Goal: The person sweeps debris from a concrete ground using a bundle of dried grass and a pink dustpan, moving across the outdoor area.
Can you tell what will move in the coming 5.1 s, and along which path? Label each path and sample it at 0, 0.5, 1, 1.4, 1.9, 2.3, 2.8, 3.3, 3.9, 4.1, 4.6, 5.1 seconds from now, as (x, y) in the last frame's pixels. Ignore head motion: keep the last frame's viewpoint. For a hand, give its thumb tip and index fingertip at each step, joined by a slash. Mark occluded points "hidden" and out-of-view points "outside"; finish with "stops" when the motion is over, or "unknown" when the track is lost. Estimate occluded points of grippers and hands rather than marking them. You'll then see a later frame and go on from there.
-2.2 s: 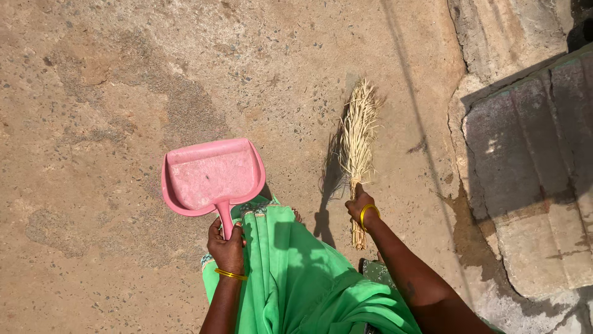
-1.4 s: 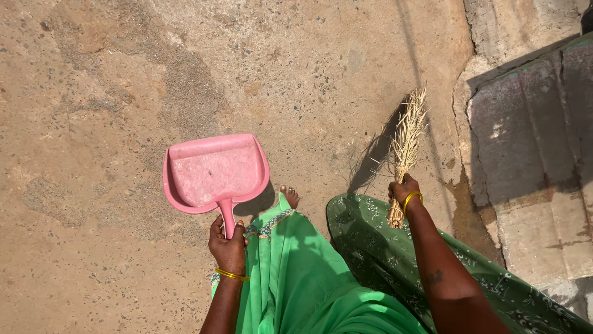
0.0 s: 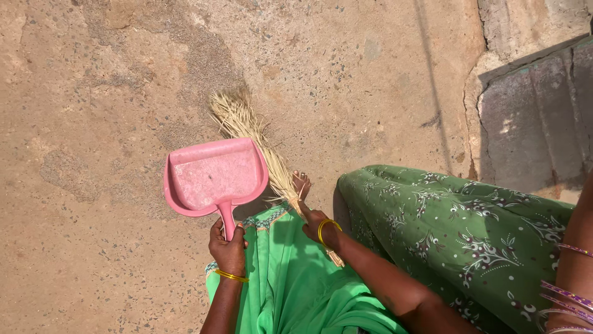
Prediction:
pink plastic dustpan: (217, 180) (205, 186) (215, 192) (219, 192) (228, 195) (226, 185) (227, 186) (245, 165) (240, 161) (221, 139) (214, 119) (247, 147)
dried grass broom: (276, 173) (368, 151) (277, 199) (298, 162) (345, 180) (292, 178) (412, 181) (326, 158) (396, 121) (290, 124) (388, 101) (328, 54)
left hand: (240, 226)/(225, 218) (232, 231)/(217, 223) (239, 235)/(224, 228) (241, 234)/(229, 227) (248, 239)/(235, 231) (246, 231)/(234, 222) (248, 235)/(234, 225) (263, 214)/(249, 205) (259, 207)/(244, 199) (242, 189)/(227, 180) (230, 168)/(217, 160) (252, 191)/(241, 183)
right hand: (308, 227)/(302, 201) (371, 202)/(377, 182) (311, 244)/(304, 218) (333, 219)/(332, 191) (339, 223)/(345, 215) (333, 234)/(329, 207) (403, 207)/(403, 203) (368, 207)/(361, 179) (382, 151)/(385, 152) (309, 176)/(312, 153) (385, 159)/(394, 142) (331, 111)/(339, 95)

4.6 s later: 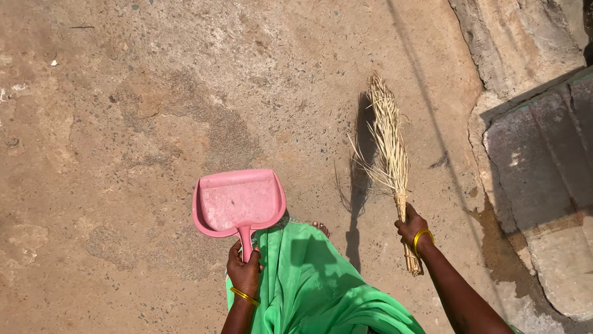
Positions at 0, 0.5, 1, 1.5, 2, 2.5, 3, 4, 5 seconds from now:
pink plastic dustpan: (239, 205) (269, 221) (249, 205) (201, 178) (179, 180) (175, 149) (161, 101) (64, 84) (43, 55)
dried grass broom: (393, 167) (333, 125) (367, 147) (276, 148) (287, 116) (265, 113) (244, 55) (164, 51) (157, 28)
left hand: (257, 250)/(244, 241) (278, 264)/(267, 255) (264, 246)/(252, 239) (226, 221)/(213, 213) (204, 220)/(191, 215) (201, 186)/(188, 181) (191, 140)/(179, 137) (94, 125)/(84, 123) (66, 100)/(58, 95)
right hand: (396, 222)/(404, 204) (341, 176)/(347, 160) (372, 207)/(382, 187) (290, 204)/(297, 184) (309, 173)/(314, 151) (279, 163)/(284, 140) (283, 110)/(282, 86) (212, 104)/(209, 81) (195, 90)/(193, 62)

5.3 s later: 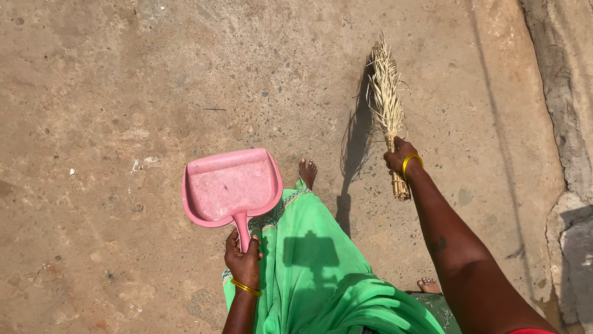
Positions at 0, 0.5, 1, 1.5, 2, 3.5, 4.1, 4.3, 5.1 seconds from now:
pink plastic dustpan: (233, 190) (228, 145) (242, 126) (246, 94) (281, 74) (220, 31) (203, 20) (205, 4) outside
dried grass broom: (389, 113) (265, 188) (397, 52) (224, 146) (433, 103) (241, 102) (389, 23) (329, 19) outside
left hand: (255, 238)/(241, 228) (252, 194)/(237, 185) (265, 170)/(250, 164) (266, 144)/(252, 136) (277, 126)/(269, 111) (217, 82)/(210, 70) (208, 69)/(198, 59) (211, 52)/(202, 44) (230, 6)/(220, 1)
right hand: (383, 158)/(391, 142) (310, 203)/(290, 185) (385, 98)/(395, 84) (310, 175)/(290, 159) (412, 139)/(421, 133) (268, 136)/(258, 118) (367, 68)/(380, 62) (320, 75)/(327, 61) outside

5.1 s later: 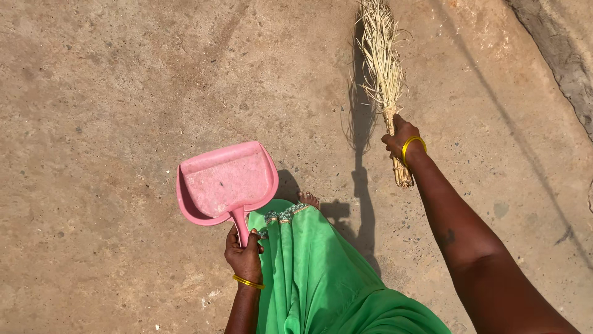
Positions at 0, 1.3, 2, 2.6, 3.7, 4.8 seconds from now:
pink plastic dustpan: (228, 186) (182, 192) (183, 188) (163, 188) (254, 147) (224, 44)
dried grass broom: (386, 88) (241, 134) (353, 65) (134, 147) (313, 180) (287, 44)
left hand: (253, 232)/(240, 222) (208, 232)/(197, 225) (208, 233)/(196, 224) (194, 232)/(182, 223) (274, 203)/(261, 188) (238, 102)/(224, 90)
right hand: (383, 143)/(391, 121) (284, 194)/(279, 170) (338, 125)/(346, 127) (242, 185)/(235, 173) (350, 216)/(347, 187) (331, 122)/(327, 93)

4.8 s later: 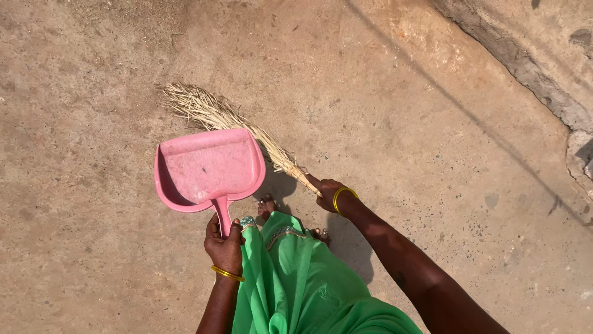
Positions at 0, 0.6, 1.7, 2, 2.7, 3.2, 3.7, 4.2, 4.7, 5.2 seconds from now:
pink plastic dustpan: (210, 173) (216, 181) (247, 143) (245, 161) (229, 187) (230, 223) (245, 233) (255, 268) (291, 257) (326, 263)
dried grass broom: (263, 142) (399, 96) (444, 101) outside (234, 18) (173, 186) (379, 74) (204, 246) (434, 154) (360, 252)
left hand: (237, 223)/(221, 213) (249, 223)/(233, 216) (284, 180)/(268, 176) (281, 189)/(265, 188) (272, 212)/(257, 211) (276, 242)/(261, 242) (289, 261)/(271, 259) (298, 295)/(279, 291) (330, 289)/(311, 284) (366, 293)/(346, 288)
right hand: (322, 201)/(311, 174) (377, 126)/(381, 129) (429, 90)/(428, 95) (330, 47)/(333, 32) (253, 66)/(254, 45) (263, 173)/(234, 164) (374, 126)/(376, 116) (340, 258)/(318, 239) (429, 194)/(433, 182) (401, 262)/(377, 245)

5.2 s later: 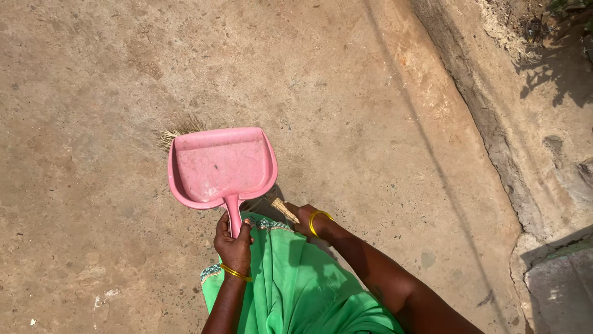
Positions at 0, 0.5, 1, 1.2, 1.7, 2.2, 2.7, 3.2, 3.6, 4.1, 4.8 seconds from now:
pink plastic dustpan: (223, 171) (236, 217) (223, 260) (211, 292) (217, 319) outside outside outside outside outside outside
dried grass broom: (269, 200) (412, 169) (272, 275) (263, 301) (395, 285) outside outside outside outside outside outside
left hand: (247, 222)/(231, 210) (261, 266)/(244, 253) (247, 312)/(230, 299) outside/(217, 329) outside outside outside outside outside outside outside
right hand: (302, 228)/(289, 204) (397, 209)/(401, 198) (312, 316)/(300, 287) outside/(294, 313) (377, 318)/(387, 306) outside outside outside outside outside outside

